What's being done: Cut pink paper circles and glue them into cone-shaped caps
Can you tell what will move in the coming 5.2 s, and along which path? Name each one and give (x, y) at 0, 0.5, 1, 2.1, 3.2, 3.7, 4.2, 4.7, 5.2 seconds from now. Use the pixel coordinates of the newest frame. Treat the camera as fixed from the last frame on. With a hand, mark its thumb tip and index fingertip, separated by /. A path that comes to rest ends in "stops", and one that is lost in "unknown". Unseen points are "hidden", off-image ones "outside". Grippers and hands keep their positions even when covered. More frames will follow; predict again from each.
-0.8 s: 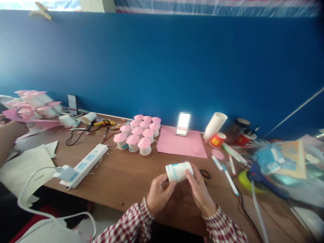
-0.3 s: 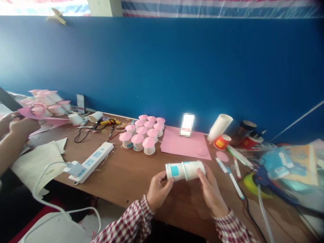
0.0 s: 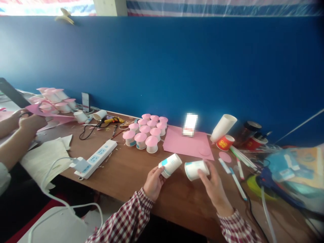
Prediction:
stack of white and blue paper cups: (170, 165) (173, 165) (180, 169) (159, 157) stops
white and blue paper cup: (196, 169) (186, 177) (182, 181) (182, 181) (181, 180) (181, 174) (188, 168) (188, 167) (196, 169)
left hand: (165, 166)/(167, 164) (166, 167)/(169, 164) (171, 170)/(177, 167) (175, 181)/(177, 181) (171, 181)/(172, 173) (177, 184)/(177, 173) (185, 170)/(185, 162) (183, 169)/(185, 161) (190, 165)/(193, 160)
right hand: (200, 171)/(203, 159) (184, 176)/(192, 157) (182, 177)/(188, 152) (160, 164)/(161, 149) (182, 174)/(183, 161) (182, 168)/(182, 162) (184, 165)/(192, 154) (184, 164)/(192, 153) (192, 162)/(201, 152)

